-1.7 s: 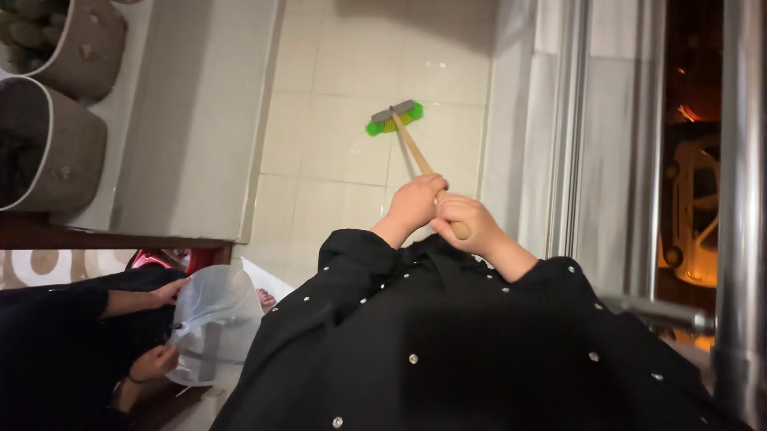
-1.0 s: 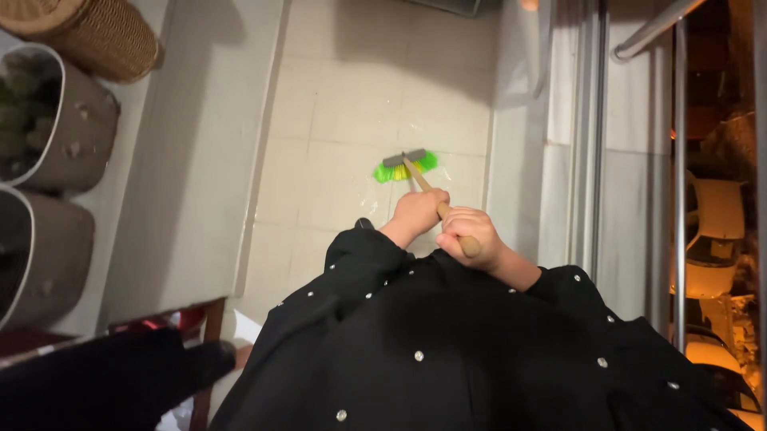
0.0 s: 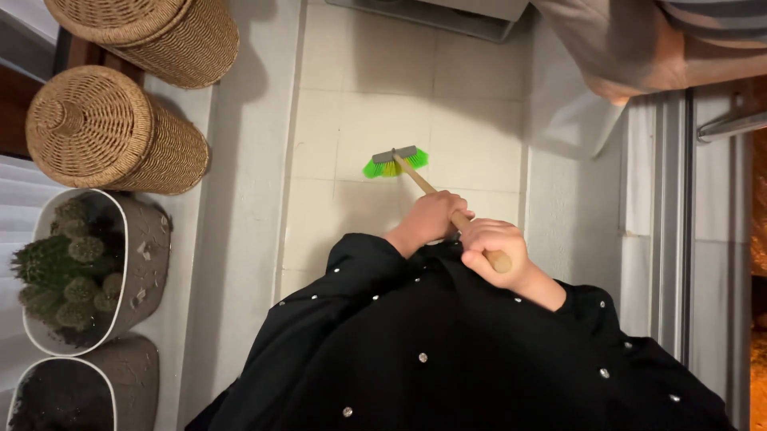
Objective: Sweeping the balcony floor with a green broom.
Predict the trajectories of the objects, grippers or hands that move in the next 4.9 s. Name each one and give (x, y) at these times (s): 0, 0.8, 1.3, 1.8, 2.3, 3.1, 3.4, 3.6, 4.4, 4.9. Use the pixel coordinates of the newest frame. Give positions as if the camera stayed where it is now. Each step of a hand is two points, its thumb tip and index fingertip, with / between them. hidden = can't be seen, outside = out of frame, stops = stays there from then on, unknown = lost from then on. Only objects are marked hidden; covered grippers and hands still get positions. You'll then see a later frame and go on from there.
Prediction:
green broom with wooden handle: (429, 189) (343, 148) (320, 204) (331, 142) (298, 207) (259, 277) (253, 358) outside outside outside
left hand: (469, 219)/(459, 218) (386, 163)/(374, 167) (379, 191)/(370, 197) (379, 142)/(368, 150) (331, 189)/(325, 193) (288, 232)/(288, 232) (276, 302)/(276, 305) (276, 373)/(272, 377) (223, 430)/(220, 428) outside
right hand: (460, 252)/(474, 258) (391, 205)/(399, 197) (398, 203)/(416, 198) (379, 184)/(395, 176) (310, 135)/(332, 144) (226, 245)/(258, 227) (212, 340)/(235, 318) (235, 413)/(247, 395) outside outside

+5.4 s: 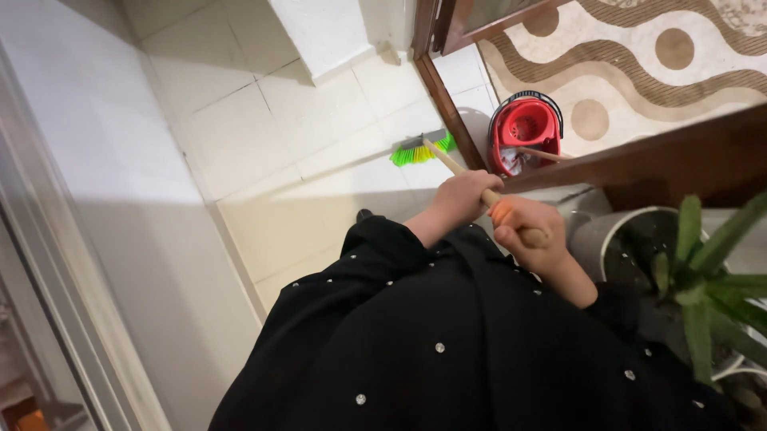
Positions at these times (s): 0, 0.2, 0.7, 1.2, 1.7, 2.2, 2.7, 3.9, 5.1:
green broom with wooden handle: (465, 176) (436, 136) (328, 68) (253, 90) (195, 8) outside outside outside outside
left hand: (493, 194)/(498, 186) (465, 165)/(470, 154) (378, 97)/(370, 95) (302, 108)/(307, 98) (248, 34)/(240, 34) outside outside outside/(127, 2) outside/(90, 1)
right hand: (494, 224)/(505, 230) (453, 182)/(468, 187) (362, 113)/(368, 108) (280, 105)/(291, 107) (201, 5)/(206, 14) outside outside outside outside

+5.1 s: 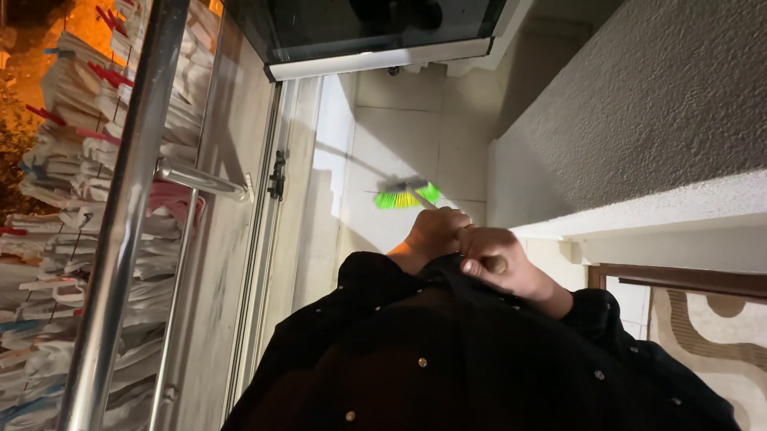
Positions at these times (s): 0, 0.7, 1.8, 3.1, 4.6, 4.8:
green broom with wooden handle: (443, 215) (430, 175) (456, 172) (480, 203) (502, 228) (485, 208)
left hand: (470, 240)/(462, 234) (461, 194)/(456, 186) (479, 195)/(479, 181) (502, 213)/(498, 187) (526, 258)/(535, 245) (502, 231)/(514, 221)
right hand: (462, 264)/(474, 267) (451, 248)/(465, 249) (459, 258)/(479, 261) (471, 290)/(495, 286) (526, 276)/(538, 284) (508, 263)/(518, 267)

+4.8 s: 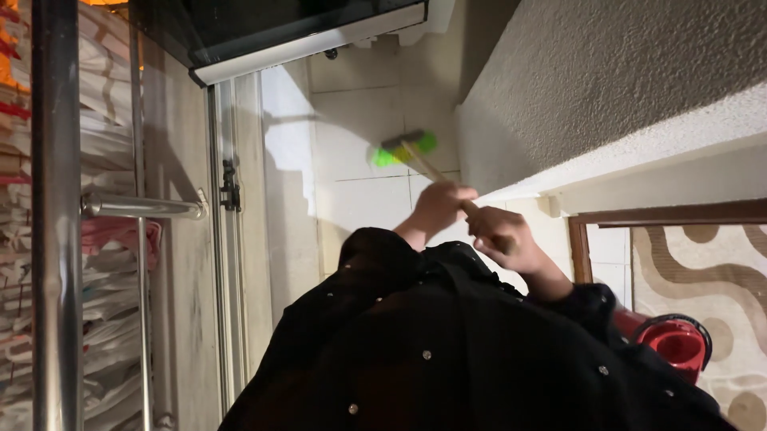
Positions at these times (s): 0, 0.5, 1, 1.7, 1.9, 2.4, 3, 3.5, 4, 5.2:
green broom with wooden handle: (443, 186) (441, 167) (548, 246) (502, 199) (493, 167) (553, 241) (506, 184) (568, 206) (536, 214) (546, 227)
left hand: (467, 205)/(477, 193) (475, 200)/(462, 165) (563, 241)/(572, 219) (536, 228)/(522, 203) (519, 221)/(498, 194) (561, 234)/(555, 205) (535, 221)/(522, 192) (544, 213)/(515, 169) (542, 224)/(544, 202) (560, 220)/(550, 211)
right hand: (471, 241)/(482, 243) (475, 234)/(486, 229) (618, 294)/(625, 289) (556, 246)/(546, 246) (525, 202)/(521, 205) (599, 299)/(617, 297) (541, 234)/(535, 232) (599, 252)/(605, 254) (608, 280)/(617, 277) (619, 276)/(625, 277)

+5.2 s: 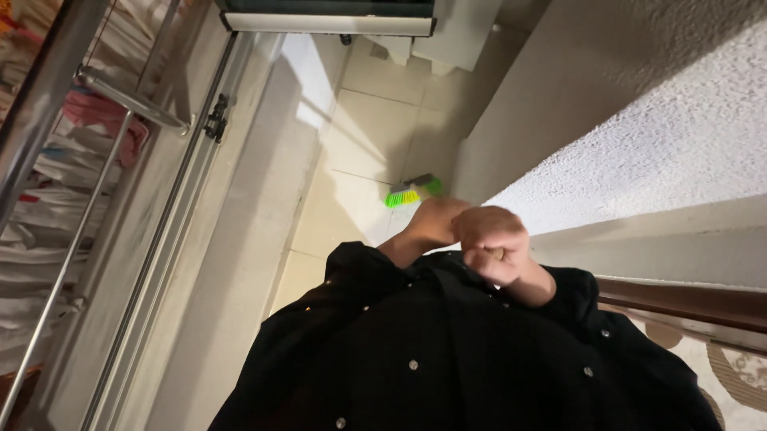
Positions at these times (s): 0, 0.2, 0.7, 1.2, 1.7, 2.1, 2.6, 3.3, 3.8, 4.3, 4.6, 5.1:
green broom with wooden handle: (446, 214) (422, 211) (383, 168) (353, 201) (316, 178) (310, 112) (273, 111) (251, 227) (211, 323) outside outside outside
left hand: (472, 224)/(468, 216) (448, 229)/(444, 226) (418, 199)/(421, 186) (395, 221)/(401, 214) (353, 205)/(353, 201) (320, 193)/(313, 159) (305, 183)/(297, 149) (292, 209)/(286, 214) (243, 284)/(247, 287) outside outside outside
right hand: (469, 254)/(478, 260) (436, 254)/(443, 254) (415, 219)/(417, 216) (379, 233)/(388, 225) (315, 208)/(327, 209) (319, 136)/(324, 135) (309, 89)/(315, 105) (247, 166)/(272, 174) (179, 320)/(200, 298) outside outside outside

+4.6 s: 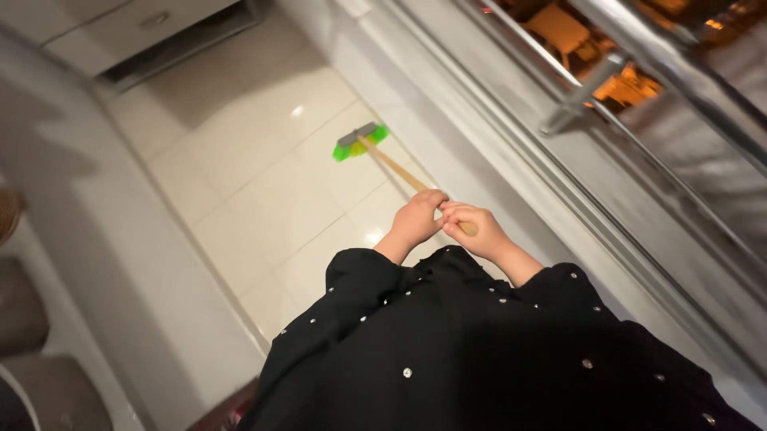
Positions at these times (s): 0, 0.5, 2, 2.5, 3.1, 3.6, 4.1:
green broom with wooden handle: (405, 176) (344, 102) (213, 19) (116, 60) (134, 11) (200, 12) (138, 17)
left hand: (446, 218)/(444, 206) (373, 144)/(363, 123) (256, 30)/(255, 43) (170, 76)/(158, 70) (204, 65)/(188, 34) (250, 42)/(248, 43) (187, 25)/(185, 35)
right hand: (445, 228)/(448, 230) (369, 129)/(370, 131) (222, 24)/(232, 21) (154, 78)/(165, 71) (181, 34)/(183, 31) outside (132, 9)/(140, 1)

